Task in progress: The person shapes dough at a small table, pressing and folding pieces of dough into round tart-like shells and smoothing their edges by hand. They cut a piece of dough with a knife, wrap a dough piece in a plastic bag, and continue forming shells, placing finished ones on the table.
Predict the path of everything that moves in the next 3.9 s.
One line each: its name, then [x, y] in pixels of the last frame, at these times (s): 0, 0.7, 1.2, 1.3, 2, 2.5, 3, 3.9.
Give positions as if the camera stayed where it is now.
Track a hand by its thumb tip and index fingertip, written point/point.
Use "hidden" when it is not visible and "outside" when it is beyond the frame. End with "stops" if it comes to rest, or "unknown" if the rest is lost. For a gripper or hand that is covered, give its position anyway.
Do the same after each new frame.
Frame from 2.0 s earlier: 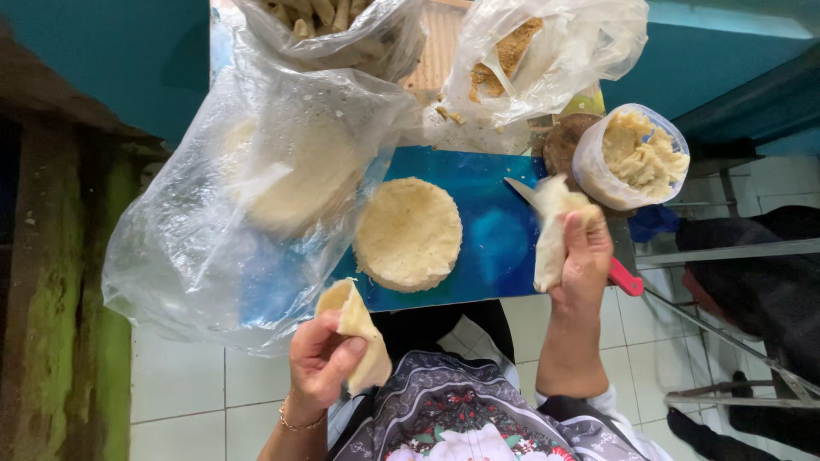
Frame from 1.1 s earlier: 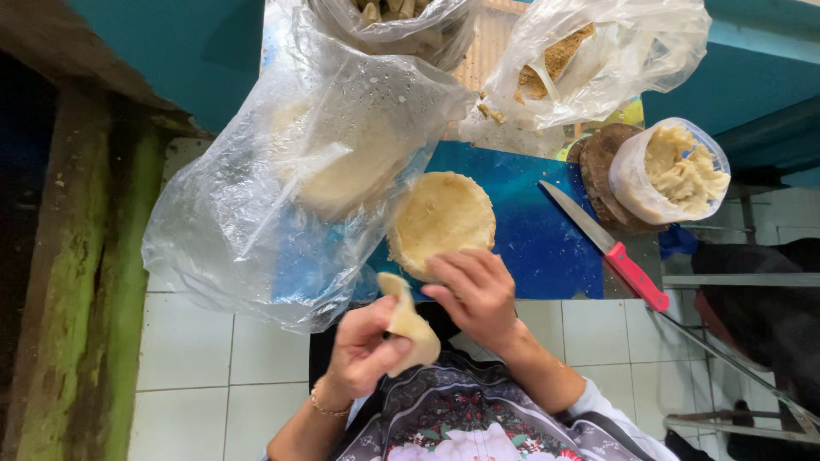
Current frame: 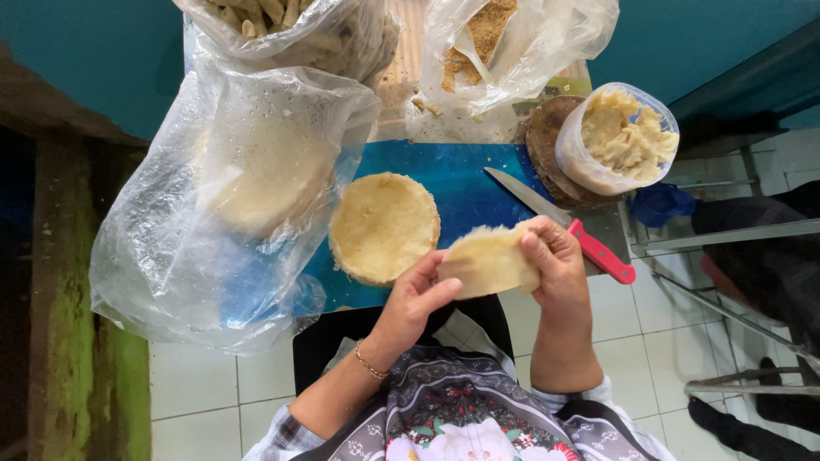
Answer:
thin dough wrapper: [489, 260] [487, 242] [484, 244] [484, 244] [478, 246] [472, 258] [456, 282] [413, 301]
left hand: [455, 284]/[463, 264] [476, 280]/[482, 261] [475, 289]/[477, 270] [475, 294]/[475, 273] [479, 297]/[469, 269] [459, 301]/[467, 287] [443, 285]/[444, 279] [376, 293]/[374, 296]
right hand: [528, 234]/[522, 234] [524, 214]/[536, 199] [485, 297]/[492, 282] [485, 293]/[490, 283] [489, 287]/[486, 288] [478, 294]/[489, 283] [469, 294]/[486, 271] [513, 260]/[503, 260]

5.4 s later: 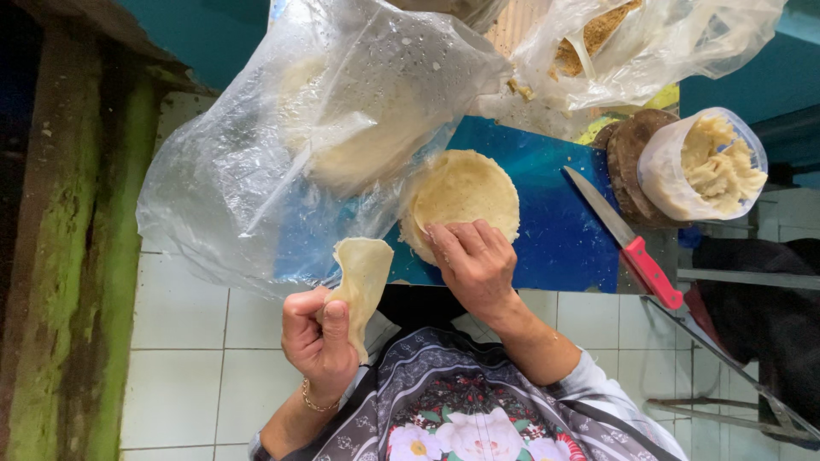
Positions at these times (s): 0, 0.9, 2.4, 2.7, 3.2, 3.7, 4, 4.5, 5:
stack of round dough wrappers: [461, 202] [461, 202] [461, 202] [461, 202] [446, 200] [463, 209] [514, 236] [521, 215] [505, 200]
thin dough wrapper: [360, 284] [471, 306] hidden hidden hidden hidden hidden hidden hidden
left hand: [335, 307]/[329, 304] [481, 285]/[483, 287] [406, 258]/[394, 230] [413, 250]/[382, 207] [408, 216]/[392, 188] [441, 220]/[408, 193] [478, 255]/[460, 210] [491, 200]/[480, 115] [475, 213]/[463, 153]
right hand: [428, 235]/[429, 225] [517, 293]/[475, 246] [674, 190]/[696, 188] [526, 220]/[529, 199] [463, 170]/[479, 165] [483, 195]/[488, 151] [537, 250]/[526, 173] [537, 211]/[547, 160] [526, 197]/[552, 171]

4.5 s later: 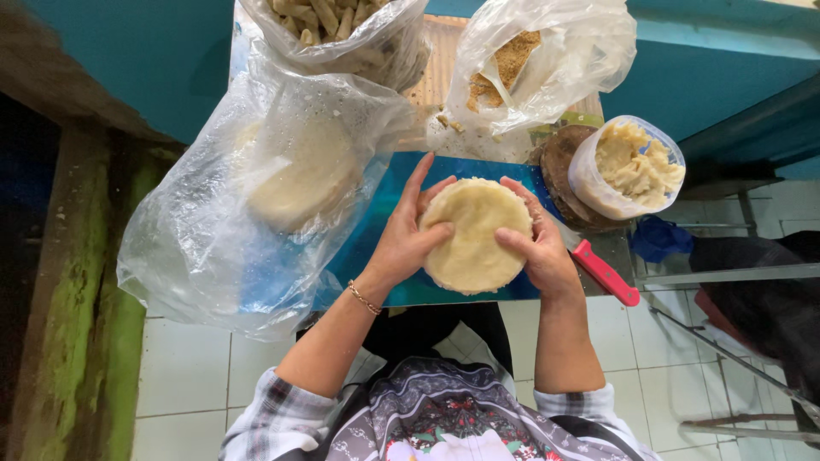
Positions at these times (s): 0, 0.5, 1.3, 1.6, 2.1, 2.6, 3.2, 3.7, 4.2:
stack of round dough wrappers: [475, 236] [461, 224] [459, 286] [456, 305] [445, 300] [438, 279] [448, 238] [429, 229] [429, 229]
plastic tub of pale filling: [628, 168] [628, 168] [628, 168] [628, 168] [628, 168] [628, 168] [628, 168] [611, 191] [553, 100]
plastic bag of brown crumbs: [538, 64] [538, 64] [538, 64] [538, 64] [538, 64] [538, 64] [538, 64] [519, 38] [500, 25]
left hand: [451, 225]/[430, 152] [442, 240]/[421, 187] [419, 324]/[402, 284] [404, 338]/[392, 308] [422, 313]/[388, 278] [427, 271]/[415, 255] [437, 224]/[444, 194] [549, 169]/[533, 128] [510, 215]/[510, 204]
right hand: [499, 231]/[504, 184] [488, 220]/[507, 193] [508, 296]/[515, 272] [501, 318]/[508, 294] [467, 307]/[496, 270] [447, 272]/[465, 251] [571, 216]/[591, 204] [642, 188]/[620, 188] [607, 127]/[590, 145]

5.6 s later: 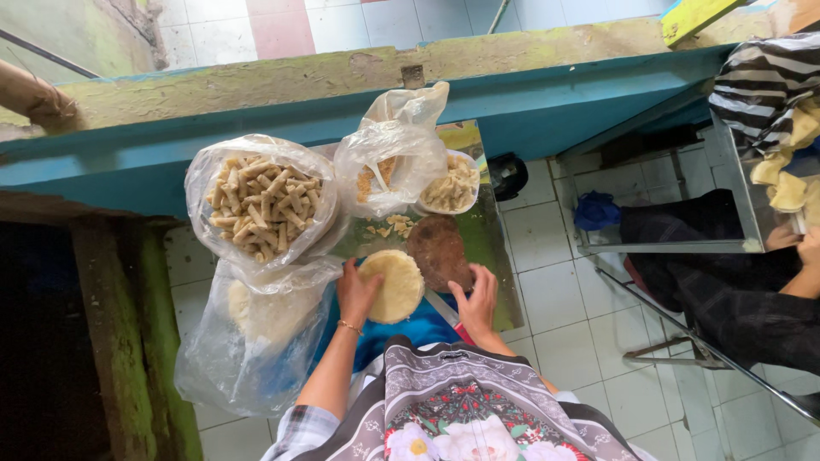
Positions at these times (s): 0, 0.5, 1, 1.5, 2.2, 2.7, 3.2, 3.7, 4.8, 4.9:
stack of round dough wrappers: [391, 286] [413, 293] [440, 270] [449, 261] [449, 250] [442, 251] stops
left hand: [382, 276]/[356, 259] [406, 310]/[395, 289] [439, 262]/[427, 245] [447, 255]/[441, 234] [443, 244]/[420, 213] [433, 258]/[415, 216] [423, 255]/[408, 225] [401, 286]/[399, 261] [376, 318]/[379, 298] [377, 318]/[380, 297]
right hand: [452, 283]/[470, 265] [423, 313]/[434, 260] [453, 267]/[459, 263] [497, 246]/[471, 235] [463, 238]/[473, 213] [459, 234]/[469, 208] [455, 247]/[466, 214] [431, 270]/[436, 233] [472, 287]/[487, 264] [470, 286]/[485, 265]

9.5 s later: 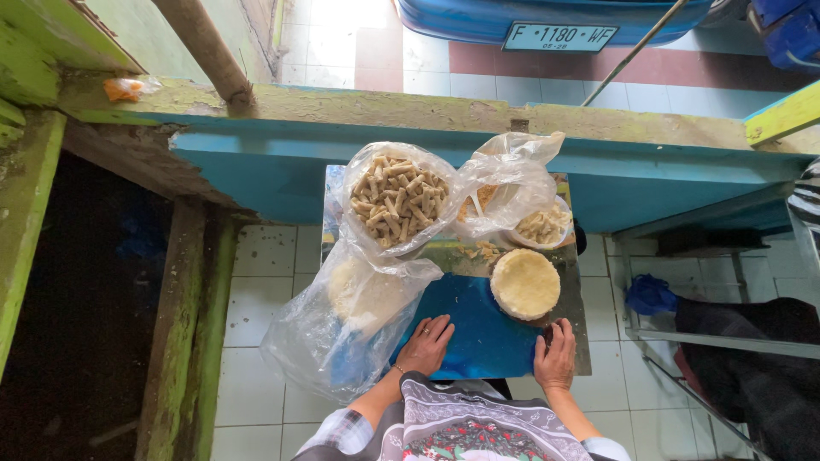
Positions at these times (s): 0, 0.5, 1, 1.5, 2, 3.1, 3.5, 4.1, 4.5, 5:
red-handled knife: hidden hidden hidden hidden hidden hidden hidden [500, 388] [500, 388] [637, 431]
left hand: [443, 346]/[451, 325] [443, 346]/[451, 326] [444, 343]/[452, 323] [445, 342]/[452, 323] [443, 344]/[452, 325] [444, 317]/[451, 304] stops
right hand: [539, 332]/[554, 316] [539, 333]/[554, 315] [539, 331]/[554, 314] [540, 332]/[554, 315] [541, 335]/[555, 319] [479, 383]/[486, 375] [502, 382]/[509, 374] [504, 398]/[510, 395] [532, 398]/[552, 395] [623, 419]/[626, 419]

